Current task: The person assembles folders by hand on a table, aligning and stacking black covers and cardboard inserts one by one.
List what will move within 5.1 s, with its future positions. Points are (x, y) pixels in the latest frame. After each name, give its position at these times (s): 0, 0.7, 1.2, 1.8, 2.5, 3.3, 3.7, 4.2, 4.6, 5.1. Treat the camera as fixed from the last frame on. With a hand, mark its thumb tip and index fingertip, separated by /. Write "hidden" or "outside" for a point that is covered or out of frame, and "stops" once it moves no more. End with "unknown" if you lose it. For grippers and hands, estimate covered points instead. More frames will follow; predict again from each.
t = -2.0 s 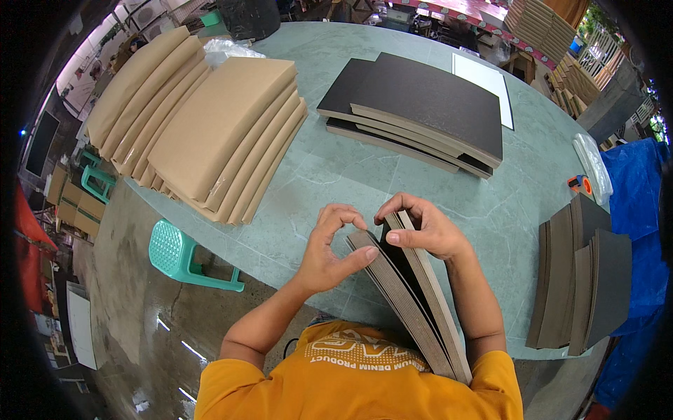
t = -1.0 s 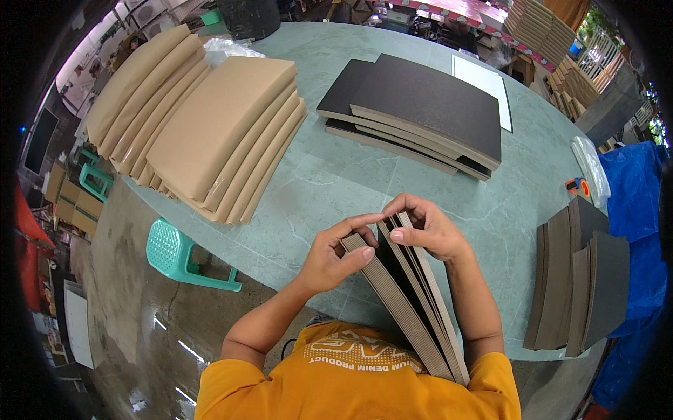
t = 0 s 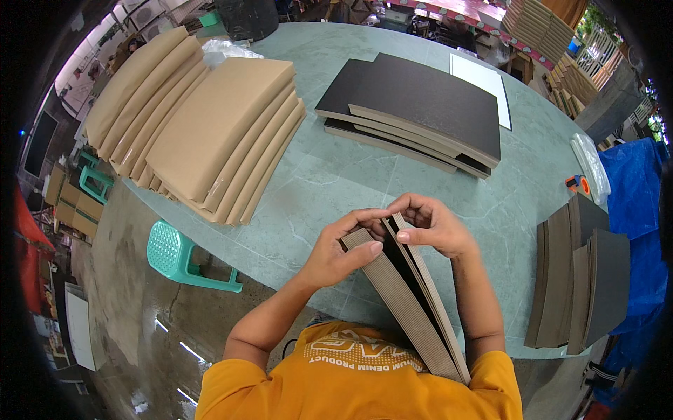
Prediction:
stack of black cardboard sheets: (410, 297) (412, 296) (413, 297) (413, 298) (429, 315) (444, 292) (424, 80) (412, 89) (418, 87) (418, 87)
thin bunch of black sheets: hidden hidden hidden hidden (482, 245) (482, 245) (482, 245) (482, 245) (481, 261) (472, 285)
left hand: (380, 249)/(385, 217) (381, 249)/(388, 215) (381, 248)/(389, 215) (382, 248)/(382, 203) (389, 284)/(402, 220) (367, 267)/(382, 236) (343, 53)/(332, 49) (352, 65)/(335, 65) (434, 191)/(442, 173) (438, 251)/(440, 235)
right hand: (399, 238)/(388, 213) (404, 235)/(393, 213) (405, 236)/(396, 213) (404, 237)/(392, 214) (507, 364)/(510, 329) (449, 368)/(479, 363) (501, 104)/(495, 128) (468, 98)/(475, 122) (516, 293)/(520, 308) (476, 351)/(475, 358)

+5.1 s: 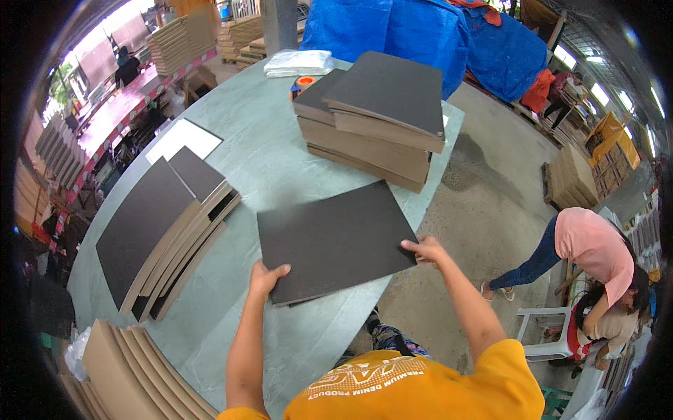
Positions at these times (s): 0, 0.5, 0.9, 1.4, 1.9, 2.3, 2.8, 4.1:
thin bunch of black sheets: (334, 241) (292, 203) (405, 82) hidden hidden hidden hidden hidden
stack of black cardboard sheets: (389, 94) (389, 94) (394, 99) (400, 104) (419, 101) (410, 156) (345, 261) (289, 329)
left hand: (288, 270)/(277, 260) (262, 266)/(247, 260) (366, 98)/(364, 106) (337, 92)/(325, 108) (393, 133)/(378, 142) (375, 168)/(365, 167) (278, 313)/(253, 276) (239, 347)/(215, 335)
right hand: (406, 246)/(416, 245) (433, 185)/(427, 170) (447, 61)/(454, 61) (445, 103)/(440, 120) (461, 106)/(455, 119) (501, 146)/(470, 149) (432, 259)/(430, 227) (244, 346)/(219, 335)

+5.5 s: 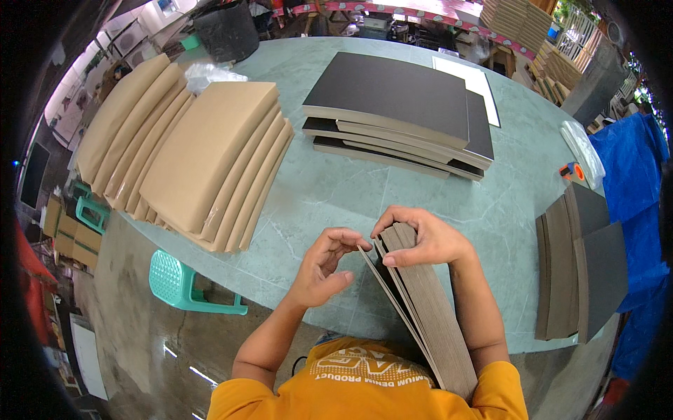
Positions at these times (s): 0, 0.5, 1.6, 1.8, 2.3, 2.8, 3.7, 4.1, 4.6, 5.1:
left hand: (356, 275)/(360, 238) (367, 275)/(372, 238) (372, 272)/(371, 235) (361, 260)/(356, 229) (372, 254)/(375, 230) (370, 256)/(375, 233) (375, 255)/(376, 225) (377, 256)/(382, 227) stops
right hand: (388, 264)/(379, 236) (388, 258)/(378, 235) (387, 256)/(381, 235) (385, 257)/(381, 235) (387, 253)/(381, 230) (388, 252)/(385, 233) (390, 253)/(386, 231) (391, 250)/(388, 230) (396, 246)/(392, 229) (397, 248)/(393, 229)

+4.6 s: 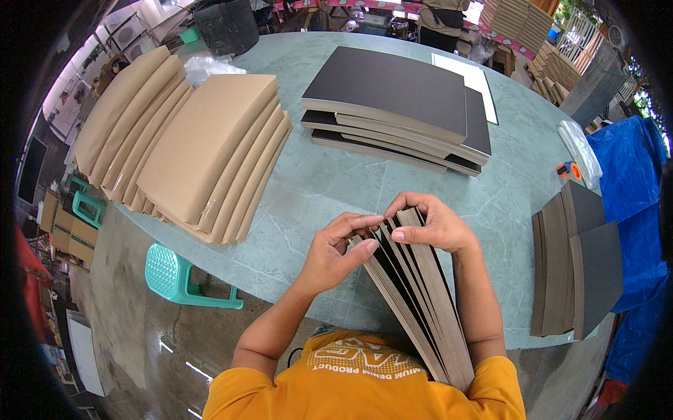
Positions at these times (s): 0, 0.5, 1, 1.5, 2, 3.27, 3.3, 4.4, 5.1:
left hand: (375, 247)/(380, 219) (379, 248)/(380, 224) (383, 244)/(384, 220) (386, 245)/(392, 210) (380, 245)/(387, 217) (383, 245)/(390, 215) (383, 246)/(390, 214) (390, 244)/(397, 209) (386, 244)/(392, 214)

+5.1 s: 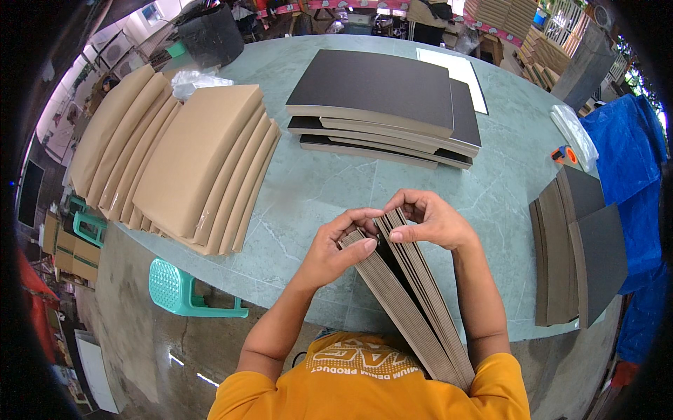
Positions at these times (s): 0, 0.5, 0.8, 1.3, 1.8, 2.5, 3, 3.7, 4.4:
stack of black cardboard sheets: (412, 298) (412, 298) (412, 299) (412, 299) (413, 299) (445, 310) (456, 275) (416, 84) (414, 82)
thin bunch of black sheets: hidden hidden hidden hidden hidden (497, 211) (497, 211) (497, 211) (493, 282)
left hand: (373, 246)/(378, 215) (373, 245)/(377, 215) (372, 245)/(375, 214) (372, 246)/(375, 211) (375, 245)/(380, 213) (401, 274)/(408, 210) (369, 259)/(382, 221) (348, 62)/(338, 73) (449, 240)/(444, 209)
right hand: (391, 237)/(385, 215) (394, 235)/(382, 216) (395, 235)/(385, 216) (394, 235)/(382, 210) (401, 233)/(387, 204) (478, 410)/(488, 391) (478, 352)/(505, 348) (477, 101)/(471, 114) (487, 343)/(485, 345)

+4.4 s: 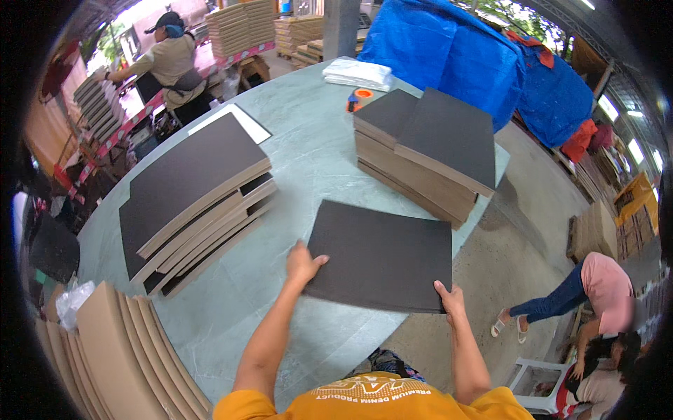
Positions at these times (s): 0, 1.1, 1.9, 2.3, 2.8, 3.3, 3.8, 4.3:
thin bunch of black sheets: (379, 257) (474, 136) hidden hidden hidden hidden hidden hidden
stack of black cardboard sheets: (449, 139) (449, 139) (452, 196) (402, 274) (390, 300) (361, 299) (361, 287) (360, 284)
left hand: (325, 258)/(299, 241) (423, 148)/(408, 157) (393, 220)/(372, 195) (338, 295)/(316, 237) (327, 312)/(298, 250) (307, 307)/(286, 291) (309, 304)/(282, 290) (307, 299)/(283, 283)
right hand: (436, 282)/(439, 283) (478, 110)/(481, 109) (520, 191)/(522, 178) (493, 284)/(485, 253) (509, 246)/(485, 212) (319, 307)/(282, 292) (317, 292)/(284, 281) (314, 289)/(283, 273)

